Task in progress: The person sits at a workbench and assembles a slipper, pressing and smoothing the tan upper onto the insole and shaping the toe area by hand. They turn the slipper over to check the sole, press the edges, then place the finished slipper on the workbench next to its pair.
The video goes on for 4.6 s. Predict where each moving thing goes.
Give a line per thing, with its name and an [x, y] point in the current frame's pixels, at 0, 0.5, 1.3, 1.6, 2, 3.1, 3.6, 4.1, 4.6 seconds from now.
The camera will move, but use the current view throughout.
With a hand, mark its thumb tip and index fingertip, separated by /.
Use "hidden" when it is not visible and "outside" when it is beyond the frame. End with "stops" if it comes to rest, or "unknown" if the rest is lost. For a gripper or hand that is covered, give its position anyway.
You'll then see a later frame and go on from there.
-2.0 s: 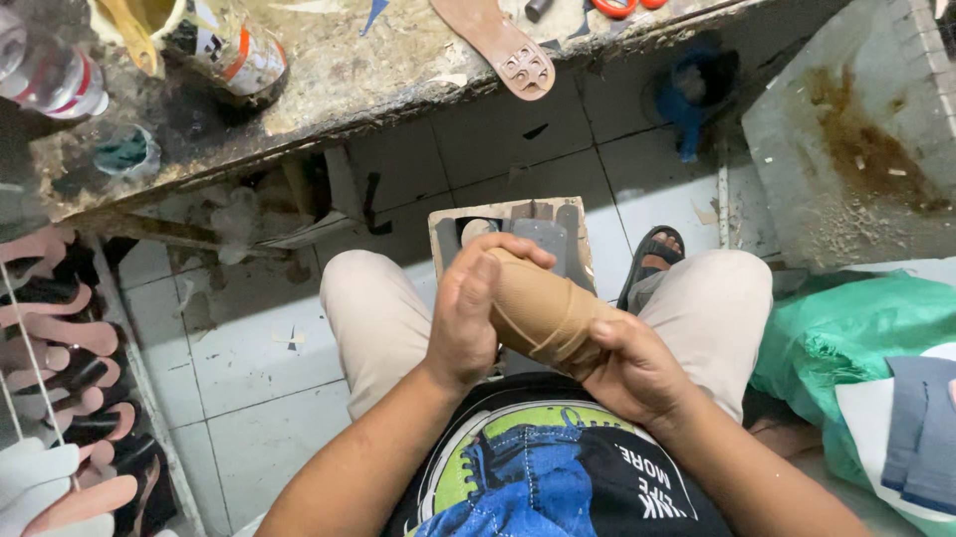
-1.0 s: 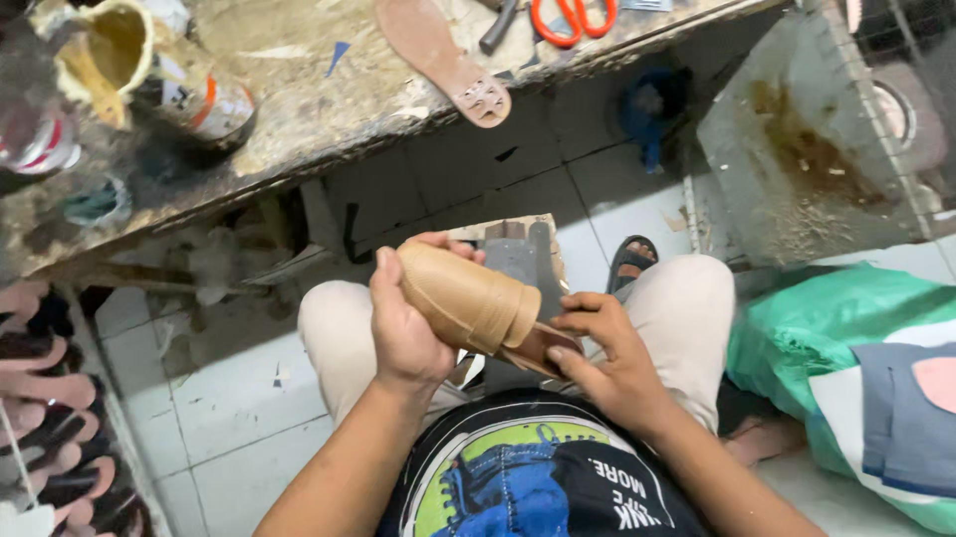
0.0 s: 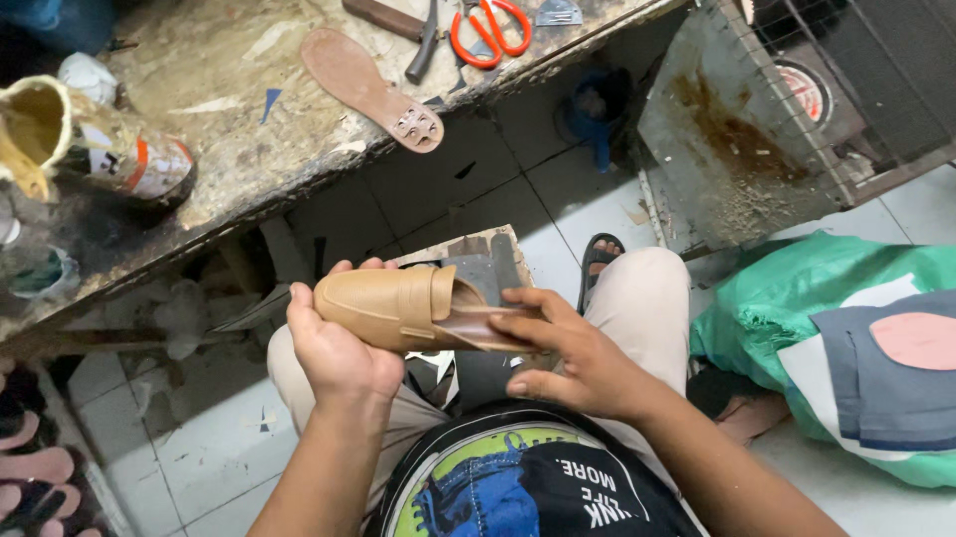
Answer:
tan leather slipper: [424, 312] [484, 295] [486, 301] [485, 300] [481, 295] [470, 302] [470, 345] [491, 382] [491, 405]
left hand: [302, 284]/[352, 264] [360, 277]/[384, 252] [374, 283]/[400, 269] [382, 285]/[400, 268] [396, 288]/[392, 262] [401, 305]/[374, 245] [352, 314]/[413, 303] [372, 309]/[450, 313] [385, 319]/[462, 338]
right hand: [517, 373]/[496, 321] [576, 309]/[559, 306] [580, 309]/[564, 310] [578, 305]/[561, 306] [607, 285]/[558, 295] [556, 340]/[545, 299] [561, 401]/[510, 352] [629, 462]/[508, 443] [606, 479]/[512, 477]

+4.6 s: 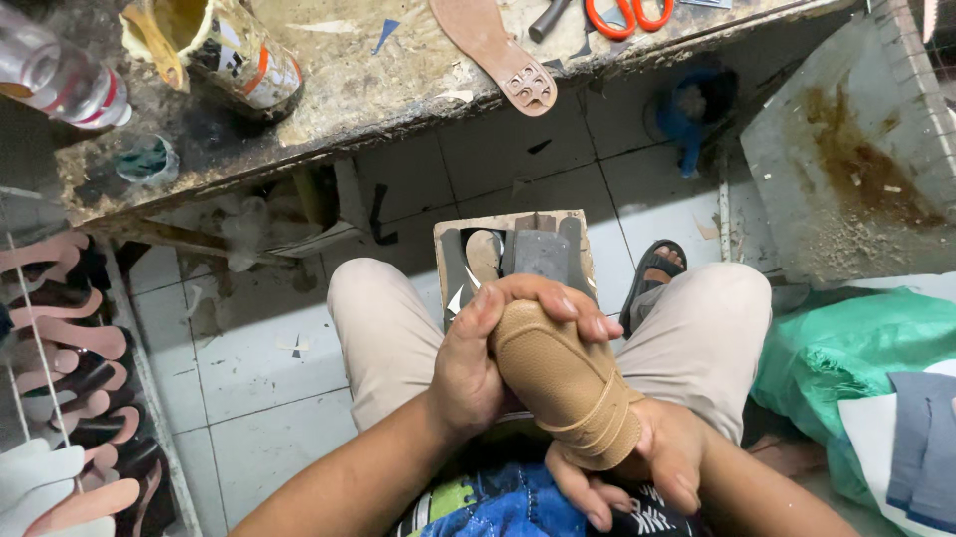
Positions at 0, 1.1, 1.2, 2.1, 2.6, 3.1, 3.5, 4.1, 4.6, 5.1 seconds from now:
tan leather slipper: [571, 385] [528, 296] [537, 284] [564, 311] [547, 267] [607, 295] [623, 291] [611, 292] [588, 293] [595, 279]
left hand: [487, 275]/[559, 312] [474, 252]/[472, 229] [486, 260]/[475, 229] [567, 338]/[538, 251] [511, 275]/[475, 239] [581, 381]/[559, 265] [585, 372]/[575, 260] [579, 371]/[565, 261] [571, 356]/[576, 301] [486, 260]/[539, 271]
right hand: [672, 486]/[567, 460] [615, 344]/[600, 316] [615, 345]/[607, 315] [583, 361]/[597, 291] [632, 329]/[627, 307] [609, 341]/[594, 325] [610, 336]/[595, 302] [630, 323]/[618, 293] [669, 284]/[652, 270] [712, 239]/[693, 222]

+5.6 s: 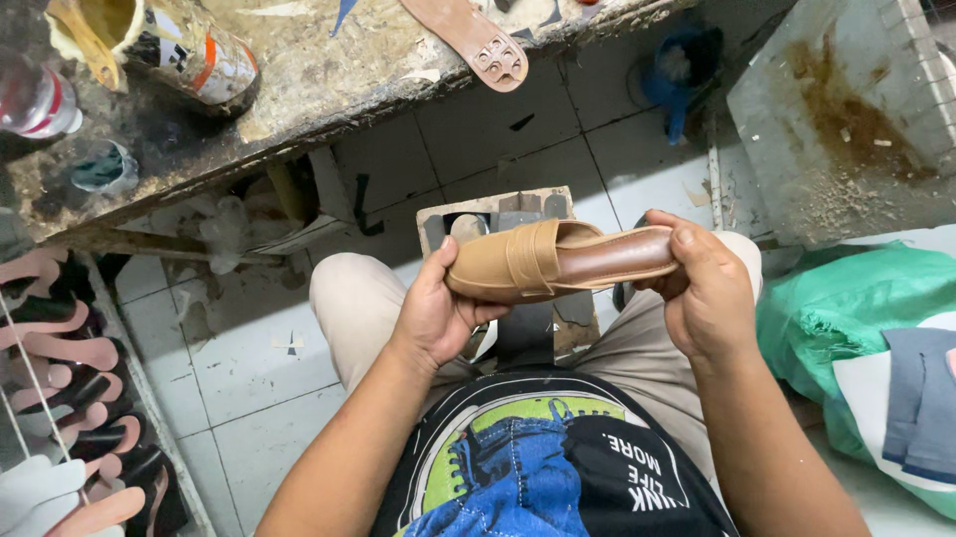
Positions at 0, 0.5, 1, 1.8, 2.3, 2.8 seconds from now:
tan leather slipper: [559, 260] [547, 222] outside outside stops
left hand: [445, 240]/[496, 247] [418, 242]/[446, 235] [367, 266]/[374, 256] [394, 268]/[383, 253] [391, 249]/[393, 245] [406, 296]/[407, 303]
right hand: [685, 233]/[653, 221] [664, 224]/[638, 221] [570, 32]/[559, 16] [590, 234]/[599, 211] [573, 244]/[577, 226] [585, 253]/[588, 236]

